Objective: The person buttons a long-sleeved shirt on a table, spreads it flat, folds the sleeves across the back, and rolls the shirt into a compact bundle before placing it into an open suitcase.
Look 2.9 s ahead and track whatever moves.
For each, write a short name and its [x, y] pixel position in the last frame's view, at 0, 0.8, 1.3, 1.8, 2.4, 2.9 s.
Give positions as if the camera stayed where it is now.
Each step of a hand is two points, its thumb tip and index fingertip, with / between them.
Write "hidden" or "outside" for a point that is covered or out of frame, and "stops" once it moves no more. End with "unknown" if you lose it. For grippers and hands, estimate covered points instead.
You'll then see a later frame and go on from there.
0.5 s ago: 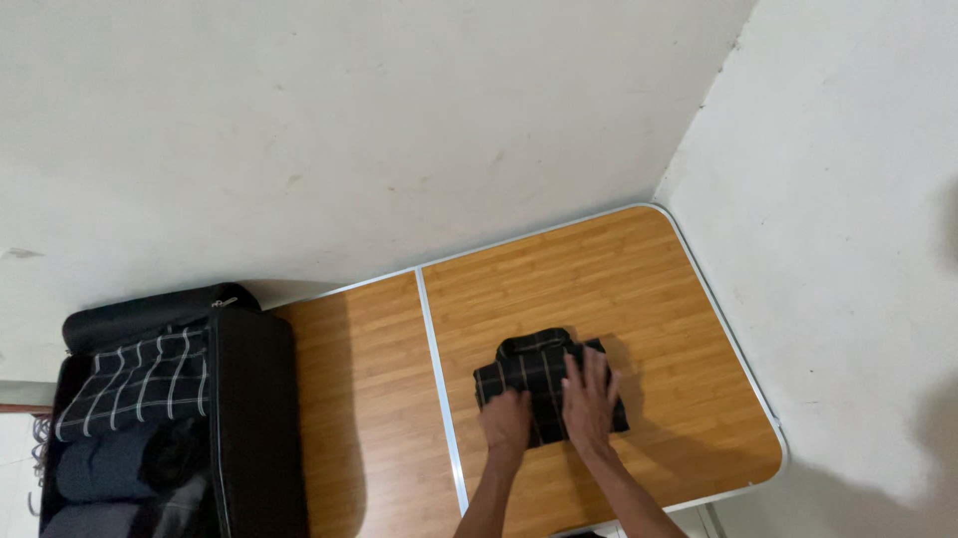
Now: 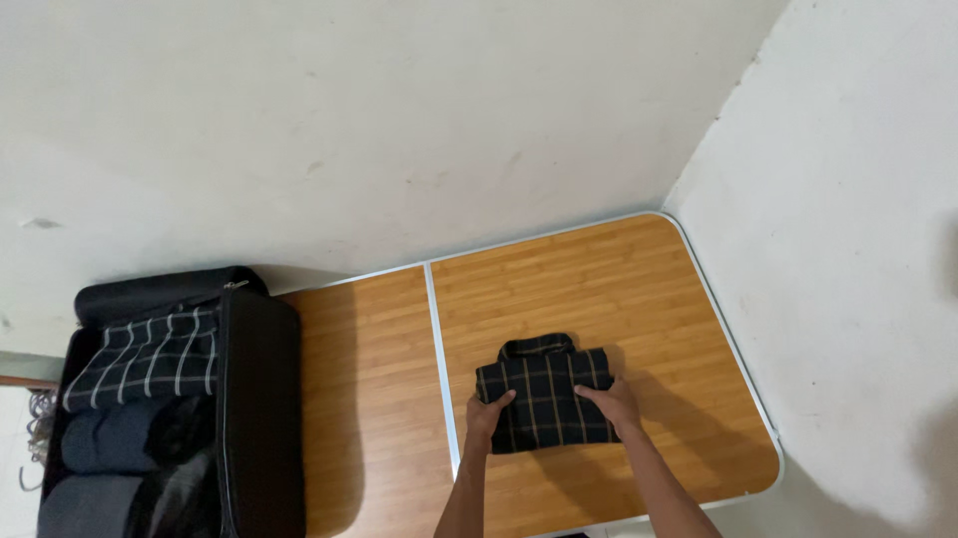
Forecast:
folded black shirt with tan checks: [546, 398] [444, 352] [291, 338] [173, 334] [158, 343] [132, 345]
left hand: [513, 390]/[492, 389] [372, 340]/[378, 352] [208, 332]/[221, 340] [92, 327]/[94, 331] [127, 343]/[116, 328] [110, 371]/[85, 364]
right hand: [577, 388]/[601, 378] [489, 315]/[492, 291] [322, 303]/[332, 274] [205, 311]/[210, 274] [167, 353]/[176, 319] [164, 366]/[169, 333]

